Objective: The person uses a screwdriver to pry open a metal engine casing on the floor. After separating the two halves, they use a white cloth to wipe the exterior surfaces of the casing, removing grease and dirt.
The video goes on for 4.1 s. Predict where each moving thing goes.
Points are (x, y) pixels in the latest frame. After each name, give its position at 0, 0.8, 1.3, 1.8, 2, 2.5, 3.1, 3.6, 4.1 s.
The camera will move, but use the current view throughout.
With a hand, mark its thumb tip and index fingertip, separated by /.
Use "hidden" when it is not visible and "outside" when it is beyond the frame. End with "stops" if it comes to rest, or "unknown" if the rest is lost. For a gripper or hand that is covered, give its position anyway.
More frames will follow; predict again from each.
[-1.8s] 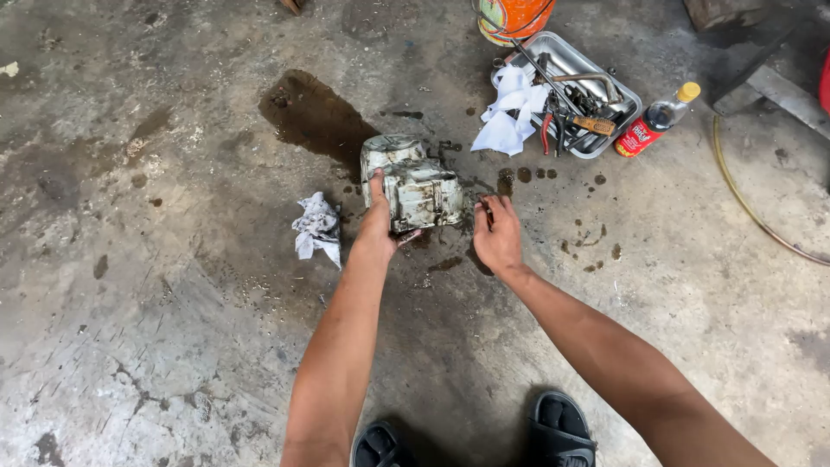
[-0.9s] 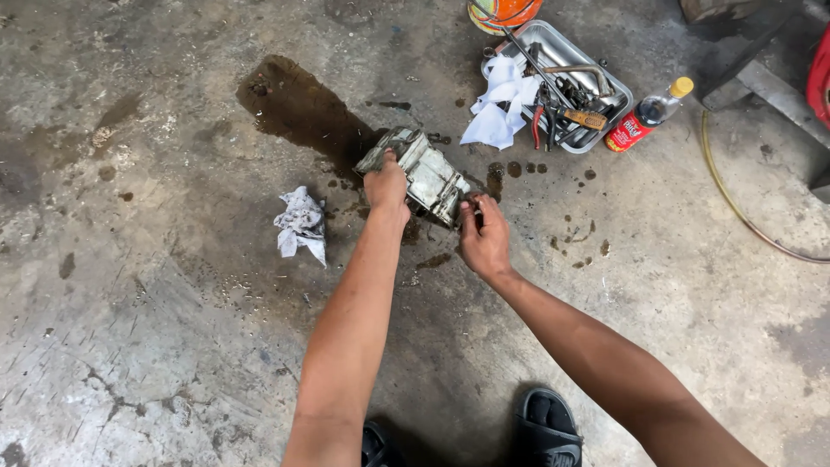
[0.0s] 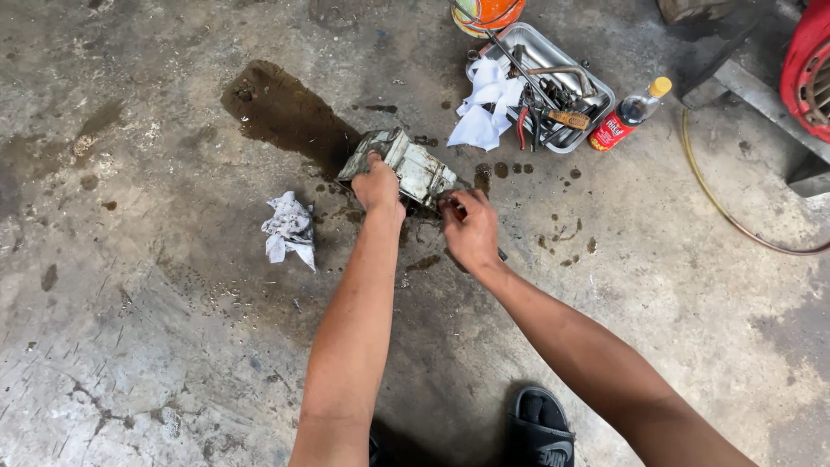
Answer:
left hand: (380, 148)/(386, 172) (368, 158)/(384, 174) (370, 158)/(382, 176) (368, 159)/(381, 177) (365, 164)/(383, 177) stops

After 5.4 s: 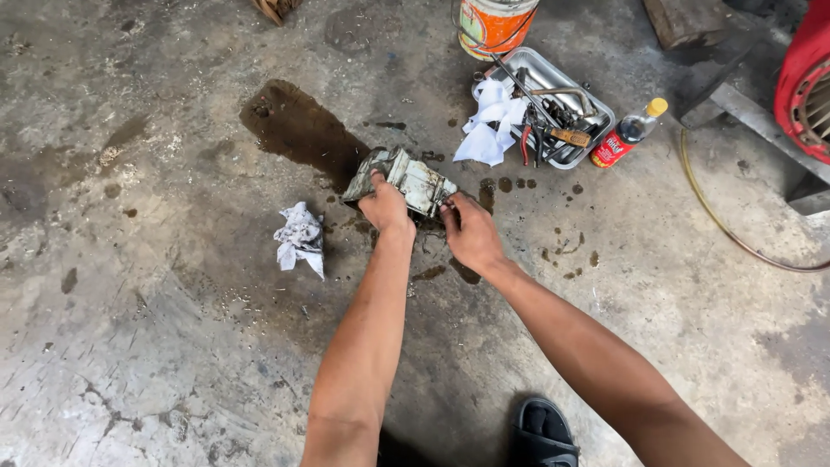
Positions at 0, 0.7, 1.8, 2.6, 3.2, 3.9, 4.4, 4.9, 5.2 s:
grey metal engine casing: (403, 180) (401, 177) (405, 184) (403, 184) (402, 184) (400, 184) (400, 185) (382, 183) (386, 183)
left hand: (378, 172)/(396, 190) (379, 178)/(388, 194) (392, 189)/(388, 210) (383, 188)/(389, 207) (381, 187)/(393, 206) (380, 188)/(394, 208) (389, 180)/(390, 202) (362, 186)/(375, 200) (367, 188)/(368, 203)
right hand: (445, 207)/(446, 207) (448, 216)/(447, 205) (458, 235)/(457, 229) (447, 239)/(448, 232) (445, 238)/(446, 232) (442, 236)/(442, 225) (446, 232)/(445, 226) (427, 226)/(426, 215) (428, 233)/(427, 227)

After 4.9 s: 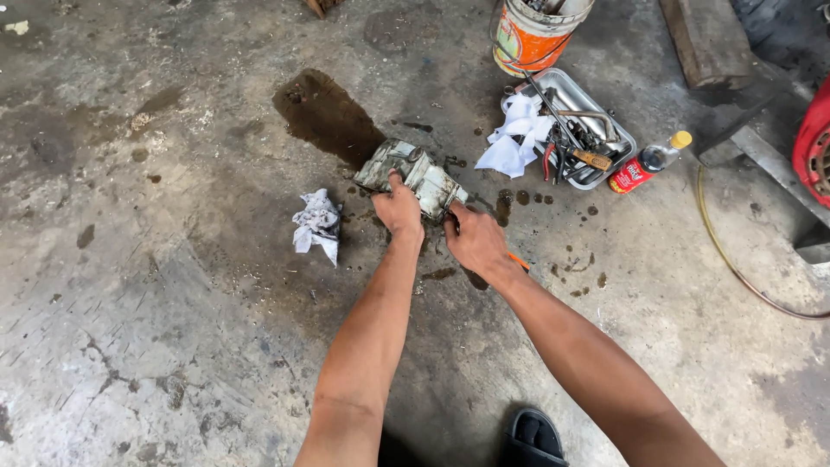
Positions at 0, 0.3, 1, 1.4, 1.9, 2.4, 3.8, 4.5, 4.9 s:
orange-handled screwdriver: (512, 258) (516, 259) (515, 272) (518, 274) hidden hidden hidden hidden hidden
left hand: (391, 177)/(400, 192) (395, 179)/(392, 194) (405, 180)/(390, 195) (401, 184)/(389, 197) (396, 182)/(385, 199) (396, 181)/(396, 202) (385, 182)/(396, 204) (390, 180)/(398, 203) (388, 175)/(394, 197)
right hand: (449, 223)/(449, 213) (448, 231)/(448, 225) (450, 237)/(452, 231) (453, 229)/(457, 228) (446, 231)/(446, 230) (449, 230)/(452, 227) (442, 226)/(439, 235) (446, 233)/(447, 234) (443, 230)/(439, 232)

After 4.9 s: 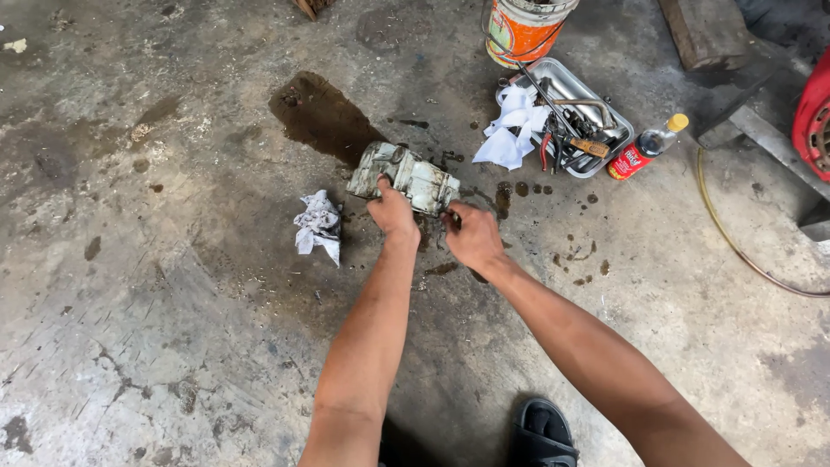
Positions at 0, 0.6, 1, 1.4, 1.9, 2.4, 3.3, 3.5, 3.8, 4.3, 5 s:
grey metal engine casing: (403, 176) (397, 199) (402, 198) (405, 195) (405, 199) (413, 203) stops
orange-handled screwdriver: hidden (501, 284) (504, 281) (508, 278) (511, 277) (528, 274) (528, 276) (530, 274) (531, 271) (530, 268) (530, 275)
left hand: (386, 173)/(393, 194) (366, 206)/(375, 229) (374, 215)/(386, 229) (382, 214)/(393, 228) (389, 217)/(403, 237) (398, 225)/(408, 243) (404, 229)/(415, 244) stops
right hand: (442, 225)/(438, 227) (434, 242)/(436, 237) (442, 239)/(443, 235) (444, 230)/(445, 231) (443, 234)/(444, 231) (460, 238)/(461, 233) (462, 235)/(463, 230) (466, 232)/(467, 228) stops

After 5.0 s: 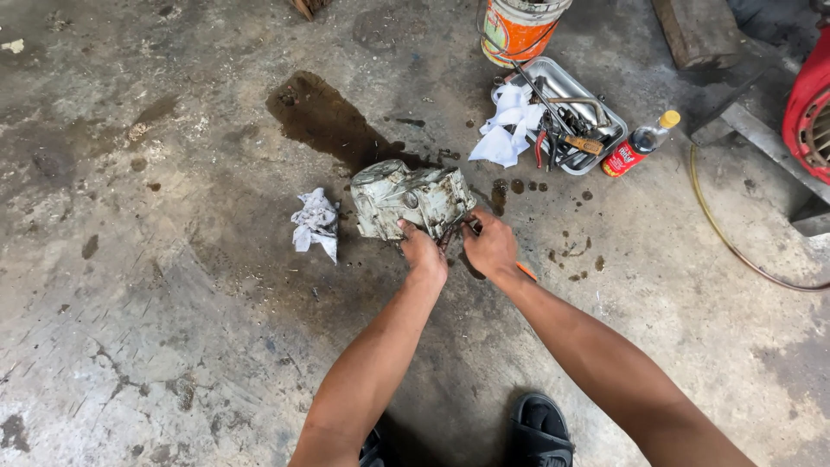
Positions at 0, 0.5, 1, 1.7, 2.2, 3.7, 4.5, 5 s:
orange-handled screwdriver: (524, 270) (519, 270) (517, 266) (515, 260) (511, 263) (501, 269) (506, 259) (507, 256)

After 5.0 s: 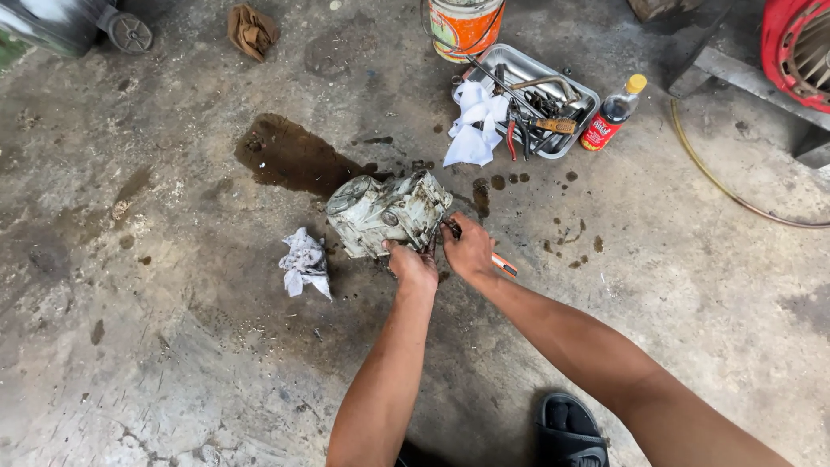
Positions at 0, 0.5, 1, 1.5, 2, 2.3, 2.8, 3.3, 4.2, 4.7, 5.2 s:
orange-handled screwdriver: (498, 261) (494, 268) (495, 270) (500, 271) (494, 273) (494, 272) (494, 269) (490, 266) (496, 250) (499, 242) (506, 253)
left hand: (388, 239)/(401, 247) (389, 242)/(399, 252) (386, 243)/(399, 250) (386, 238)/(399, 251) (381, 239)/(395, 251) (383, 239)/(398, 252) (379, 235)/(393, 249) (378, 238)/(394, 251) (379, 237)/(389, 255) (388, 229)/(399, 244) (402, 227)/(394, 243)
right hand: (445, 226)/(449, 227) (432, 232)/(437, 235) (426, 240)/(433, 243) (432, 242)/(437, 243) (429, 241)/(434, 244) (425, 243)/(430, 245) (429, 238)/(436, 241) (420, 242)/(425, 244) (427, 258)/(430, 256) (443, 240)/(436, 233) (451, 243)/(442, 237)

